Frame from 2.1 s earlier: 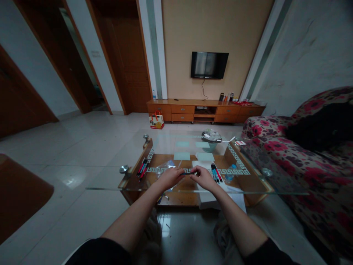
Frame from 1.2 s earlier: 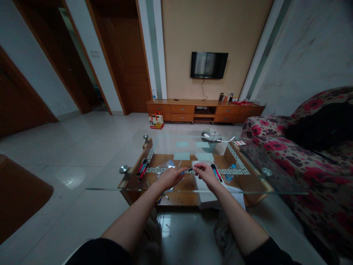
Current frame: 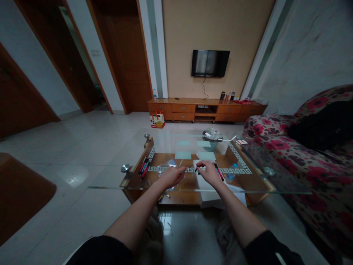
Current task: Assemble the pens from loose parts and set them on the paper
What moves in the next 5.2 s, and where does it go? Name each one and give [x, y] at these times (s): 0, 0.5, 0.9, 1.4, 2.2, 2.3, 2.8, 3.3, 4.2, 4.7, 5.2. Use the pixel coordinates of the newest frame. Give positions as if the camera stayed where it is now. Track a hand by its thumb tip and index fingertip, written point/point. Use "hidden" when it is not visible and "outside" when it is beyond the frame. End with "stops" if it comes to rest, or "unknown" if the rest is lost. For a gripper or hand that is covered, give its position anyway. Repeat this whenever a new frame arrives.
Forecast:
white pen refill: [189, 168] hidden hidden hidden [184, 171] [186, 175] [190, 176] [189, 176] [188, 177] [191, 175] [194, 176]
left hand: [184, 174]/[186, 171] [185, 175]/[187, 173] [185, 175]/[187, 173] [183, 176]/[183, 172] [187, 175]/[187, 175] [189, 177]/[188, 177] [187, 181]/[188, 182] [185, 183]/[187, 183] [184, 181]/[186, 181] [186, 180]/[190, 176] [187, 180]/[192, 176]
right hand: [199, 168]/[197, 166] [198, 170]/[196, 168] [198, 171]/[195, 167] [199, 170]/[198, 161] [192, 179]/[188, 170] [192, 179]/[187, 169] [203, 171]/[199, 167] [206, 172]/[204, 168] [205, 175]/[203, 172] [205, 170]/[202, 169] [201, 176]/[200, 177]

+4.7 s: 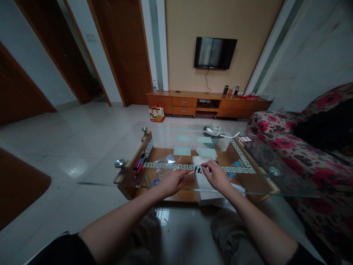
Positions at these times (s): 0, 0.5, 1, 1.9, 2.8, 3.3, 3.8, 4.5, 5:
left hand: [184, 179]/[189, 174] [186, 179]/[191, 175] [179, 177]/[180, 174] [178, 178]/[186, 174] [191, 179]/[195, 180] [182, 170]/[187, 167] [179, 167]/[179, 161] stops
right hand: [205, 169]/[202, 167] [201, 175]/[200, 176] [204, 177]/[204, 178] [204, 176]/[205, 177] [194, 179]/[192, 181] [204, 174]/[202, 170] [208, 172]/[208, 166] [209, 169]/[211, 165] [208, 171]/[208, 168]

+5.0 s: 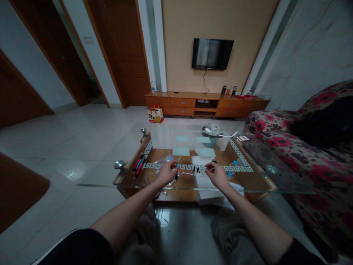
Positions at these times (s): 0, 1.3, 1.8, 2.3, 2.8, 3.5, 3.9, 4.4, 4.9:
blue and black pen barrel: [176, 172] [176, 173] [176, 173] [176, 174] [177, 174] [188, 177] [191, 181] stops
left hand: [178, 168]/[178, 163] [178, 170]/[177, 166] [175, 167]/[176, 164] [176, 168]/[176, 165] [177, 170]/[177, 166] [191, 173]/[190, 170] [195, 179]/[194, 176] stops
right hand: [207, 171]/[206, 168] [206, 176]/[204, 173] [209, 170]/[206, 170] [206, 174]/[204, 173] [207, 175]/[205, 175] [209, 168]/[207, 167] [202, 168]/[200, 167] [199, 173]/[196, 172] [199, 173]/[194, 173]

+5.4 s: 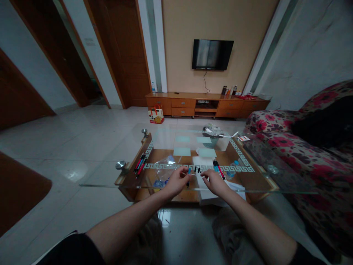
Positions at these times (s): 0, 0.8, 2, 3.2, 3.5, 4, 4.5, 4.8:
blue and black pen barrel: [188, 179] [188, 179] [187, 178] [191, 183] [191, 183] [192, 185] [192, 186] [193, 189]
white pen refill: [194, 175] [194, 177] [194, 172] [203, 165] [201, 167] [197, 172] stops
left hand: [192, 175]/[192, 174] [192, 176]/[192, 175] [191, 174]/[191, 172] [198, 181]/[197, 179] [198, 181]/[198, 179] [198, 183]/[198, 180] [199, 182]/[198, 181] [199, 185]/[197, 182]
right hand: [204, 178]/[201, 176] [204, 180]/[202, 182] [202, 174]/[200, 175] [208, 162]/[207, 163] [204, 166]/[203, 165] [199, 170]/[199, 174] [198, 171]/[197, 175] [197, 173]/[196, 176]

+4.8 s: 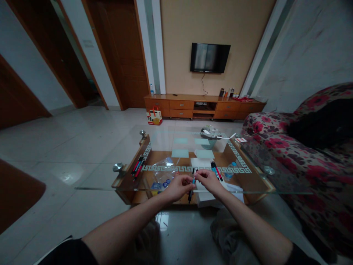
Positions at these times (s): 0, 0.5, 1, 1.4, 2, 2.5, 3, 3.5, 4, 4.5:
blue and black pen barrel: [191, 191] [192, 192] [191, 190] [186, 180] [187, 183] [187, 181] [189, 183] [190, 184] [190, 186] [189, 190]
white pen refill: [195, 175] [194, 176] [192, 173] [183, 164] [185, 166] [185, 166] [188, 168] [190, 168] [191, 170] [193, 174]
left hand: [198, 187]/[195, 184] [197, 190]/[195, 176] [196, 183]/[193, 174] [188, 173]/[185, 168] [190, 175]/[187, 168] [191, 174]/[188, 170] [192, 177]/[191, 172] [193, 178]/[192, 173] [194, 179]/[192, 174] [196, 185]/[195, 179]
right hand: [195, 175]/[195, 177] [193, 177]/[194, 181] [194, 177]/[195, 179] [192, 196]/[193, 187] [192, 193]/[193, 188] [206, 175]/[204, 171] [204, 178]/[201, 172] [204, 177]/[202, 175] [203, 179]/[202, 176] [202, 168]/[203, 167]

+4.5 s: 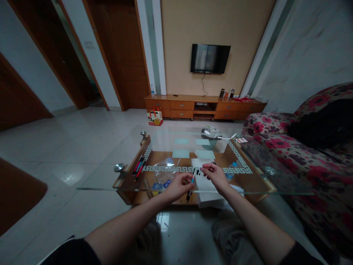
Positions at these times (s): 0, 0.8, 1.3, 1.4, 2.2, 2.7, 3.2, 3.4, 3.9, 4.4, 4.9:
white pen refill: [194, 174] [196, 178] [196, 178] [196, 178] [195, 178] [194, 178] [194, 179] [194, 178] [188, 171] stops
left hand: [197, 185]/[196, 180] [197, 189]/[197, 183] [197, 189]/[197, 183] [197, 189]/[197, 183] [196, 188]/[195, 173] [196, 189]/[196, 174] [196, 190]/[196, 175] [196, 189]/[196, 175] [192, 180]/[189, 170] stops
right hand: [203, 169]/[204, 167] [200, 170]/[201, 169] [199, 172]/[200, 169] [199, 172]/[200, 169] [197, 175]/[204, 175] [197, 175]/[203, 176] [196, 177]/[203, 177] [196, 176]/[201, 177] [205, 166]/[204, 167] [197, 175]/[192, 170] [198, 170]/[194, 165]

